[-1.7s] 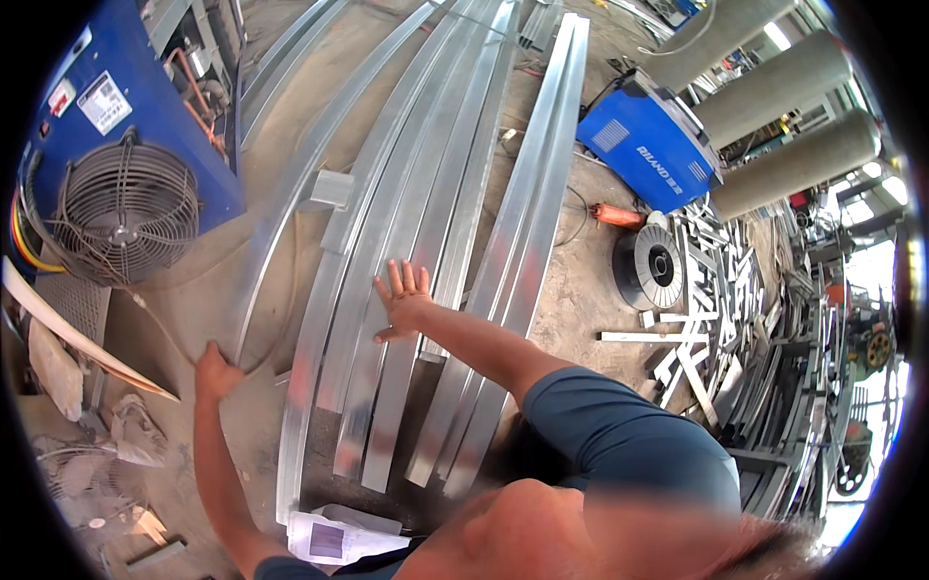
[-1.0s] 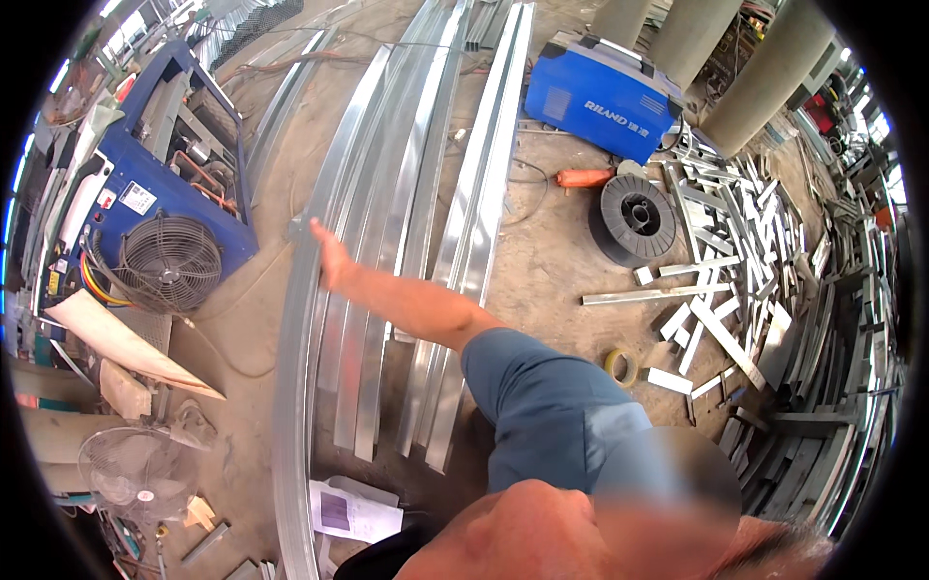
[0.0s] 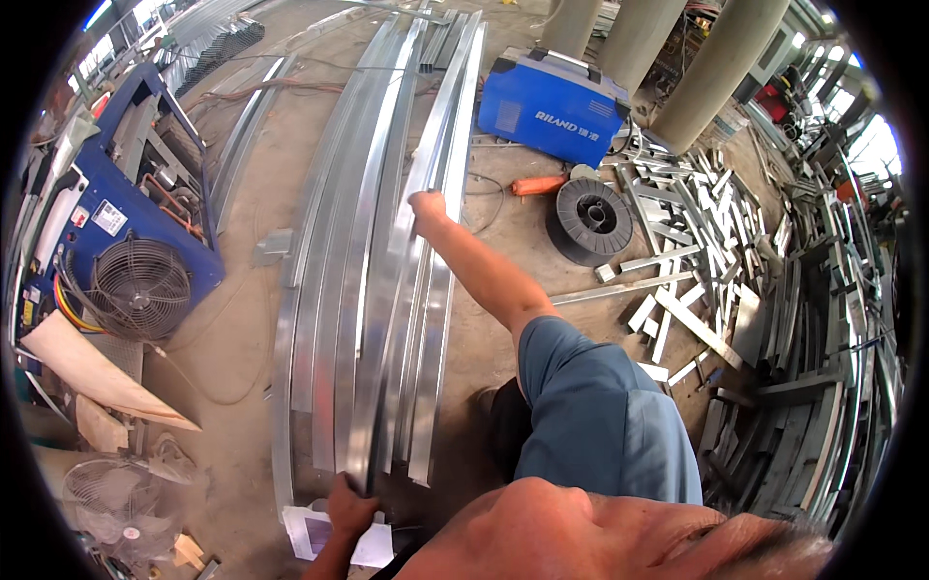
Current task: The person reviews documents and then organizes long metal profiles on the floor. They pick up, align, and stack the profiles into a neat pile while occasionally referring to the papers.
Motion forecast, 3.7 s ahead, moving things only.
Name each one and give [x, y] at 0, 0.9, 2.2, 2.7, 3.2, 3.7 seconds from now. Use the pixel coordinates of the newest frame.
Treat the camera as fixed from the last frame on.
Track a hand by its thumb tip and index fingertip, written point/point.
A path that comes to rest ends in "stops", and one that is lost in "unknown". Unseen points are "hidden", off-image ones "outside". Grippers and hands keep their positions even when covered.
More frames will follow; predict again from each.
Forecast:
long silver metal profile: [406, 232] [423, 301] [418, 319] [393, 362] stops
left hand: [372, 506]/[350, 493] [421, 477]/[396, 458] [418, 489]/[404, 465] outside outside [403, 558]/[392, 553]
right hand: [400, 203]/[405, 201] [428, 239]/[456, 231] [412, 269]/[419, 227] [341, 312]/[330, 272] [331, 321]/[320, 283] [330, 323]/[322, 287]

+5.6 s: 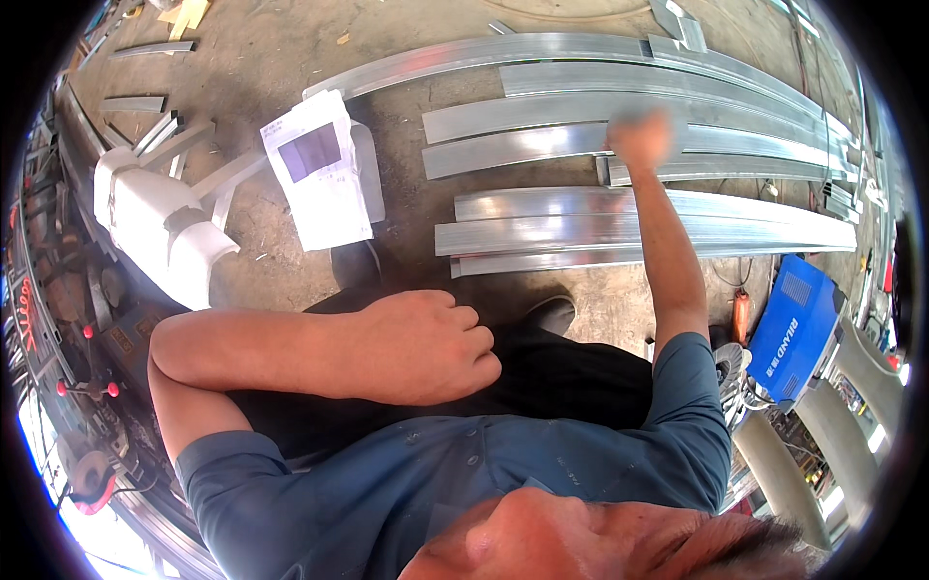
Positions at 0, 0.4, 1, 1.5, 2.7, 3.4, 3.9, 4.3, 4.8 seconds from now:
right hand: [616, 134]/[630, 129] [615, 135]/[626, 134] [611, 131]/[643, 112] [619, 120]/[662, 108] stops

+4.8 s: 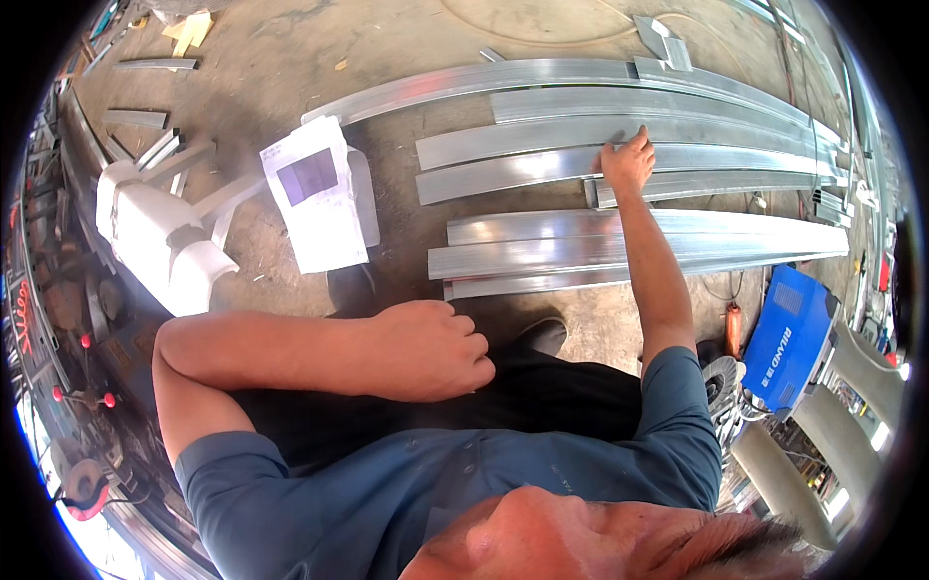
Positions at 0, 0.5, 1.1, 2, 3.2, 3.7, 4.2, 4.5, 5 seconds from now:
long silver metal channel: [690, 157] [690, 157] [690, 157] [690, 157] [718, 156] [723, 158] [726, 158] [730, 158] [716, 157]
left hand: [462, 378]/[451, 366] [458, 378]/[461, 363] [451, 363]/[457, 355] [461, 326]/[471, 316] [437, 182]/[457, 156] [436, 182]/[463, 153] [439, 181]/[467, 151] [440, 184]/[469, 154] [443, 185]/[471, 158]
right hand: [608, 148]/[644, 128] [607, 146]/[647, 129] [604, 148]/[642, 131] [640, 168]/[667, 177] [634, 164]/[663, 188] [641, 171]/[664, 192] [651, 164]/[668, 177] [649, 164]/[669, 178] [635, 163]/[653, 182]

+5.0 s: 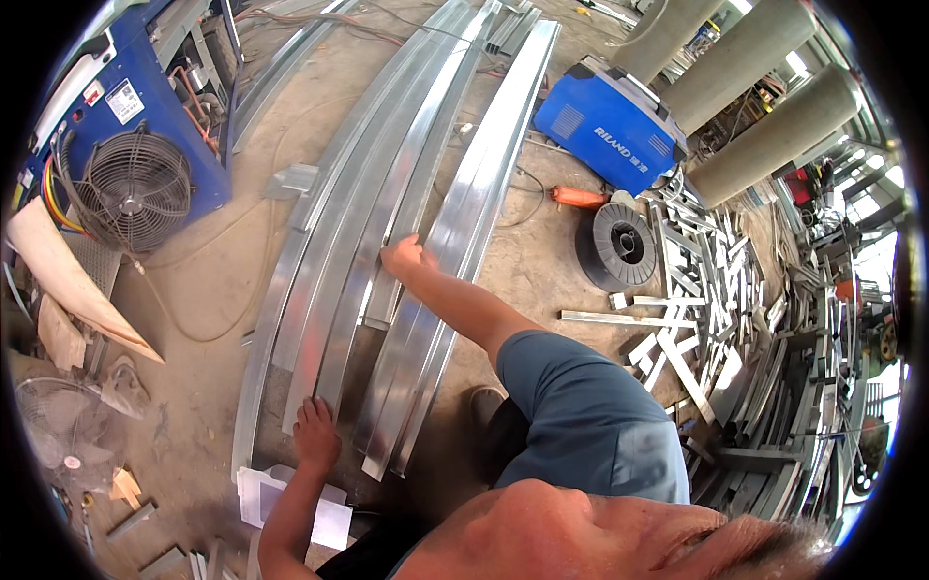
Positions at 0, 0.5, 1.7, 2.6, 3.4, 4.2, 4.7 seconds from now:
shorter silver metal profile: [424, 174] [393, 185] [392, 253] [374, 233] hidden outside outside
long silver metal channel: [398, 174] [370, 183] [408, 153] [408, 153] [408, 153] hidden hidden
left hand: [325, 429]/[313, 400] [315, 440]/[303, 407] [341, 456]/[310, 406] [299, 479]/[261, 411] unknown
right hand: [383, 253]/[408, 240] [372, 254]/[382, 257] [388, 248]/[363, 264] [367, 233]/[368, 250] [497, 67]/[472, 95] outside outside

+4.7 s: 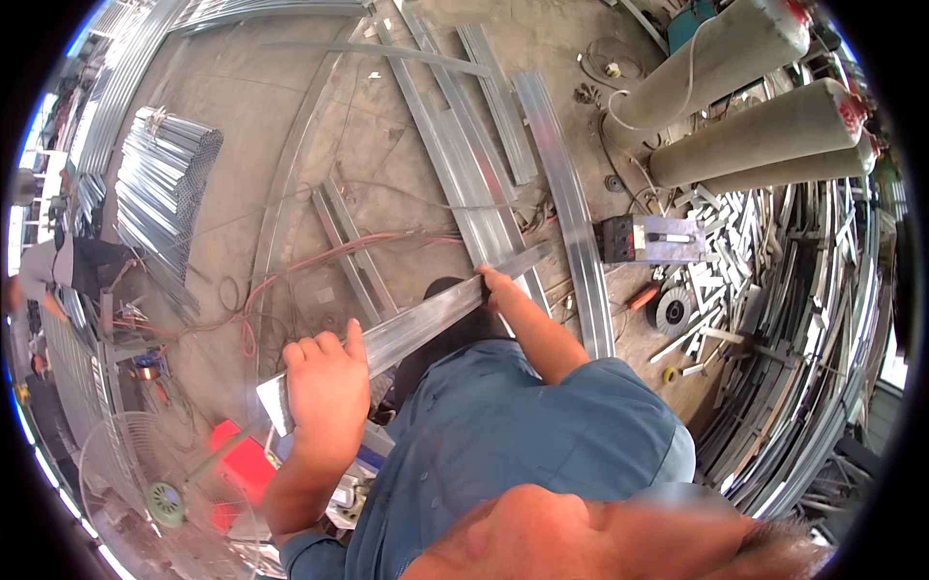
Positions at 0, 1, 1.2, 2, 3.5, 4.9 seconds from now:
shorter silver metal profile: [425, 322] [379, 206] [369, 179] [376, 186] [411, 207] [417, 218]
metal profile with handwritten marking: [385, 51] [385, 51] [385, 51] [385, 51] [385, 51] [387, 75]
left hand: [340, 365]/[347, 328] [281, 112]/[318, 89] [287, 86]/[327, 65] [343, 87]/[360, 85] [466, 113]/[474, 110] [399, 93]/[407, 86]
right hand: [471, 267]/[474, 279] [466, 192]/[461, 202] [447, 175]/[441, 188] [409, 195]/[402, 206] [429, 189]/[423, 197] [430, 146]/[446, 140]

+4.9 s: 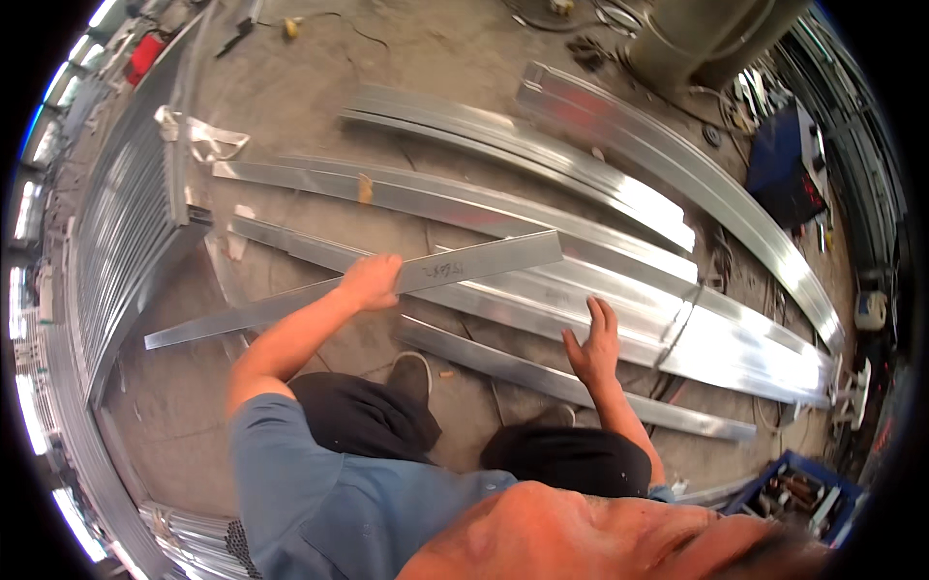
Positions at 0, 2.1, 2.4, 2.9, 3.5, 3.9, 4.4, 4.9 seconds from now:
metal profile with handwritten marking: [348, 290] [426, 331] stops
shorter silver metal profile: [501, 203] [612, 216] [637, 313] [641, 348] [650, 414] [655, 413] [628, 403] [627, 398]
left hand: [393, 292]/[392, 268] [392, 201]/[413, 165] [362, 205]/[382, 192] [477, 278]/[496, 257] [462, 362]/[507, 333] [497, 408]/[534, 380] [519, 402]/[548, 379] [511, 397]/[532, 369]
right hand: [569, 331]/[592, 299] [748, 262]/[754, 261] [727, 358]/[737, 354] [637, 356]/[634, 347] [682, 411]/[673, 398] [690, 414]/[682, 421] [684, 410]/[679, 428] [678, 409]/[681, 435]

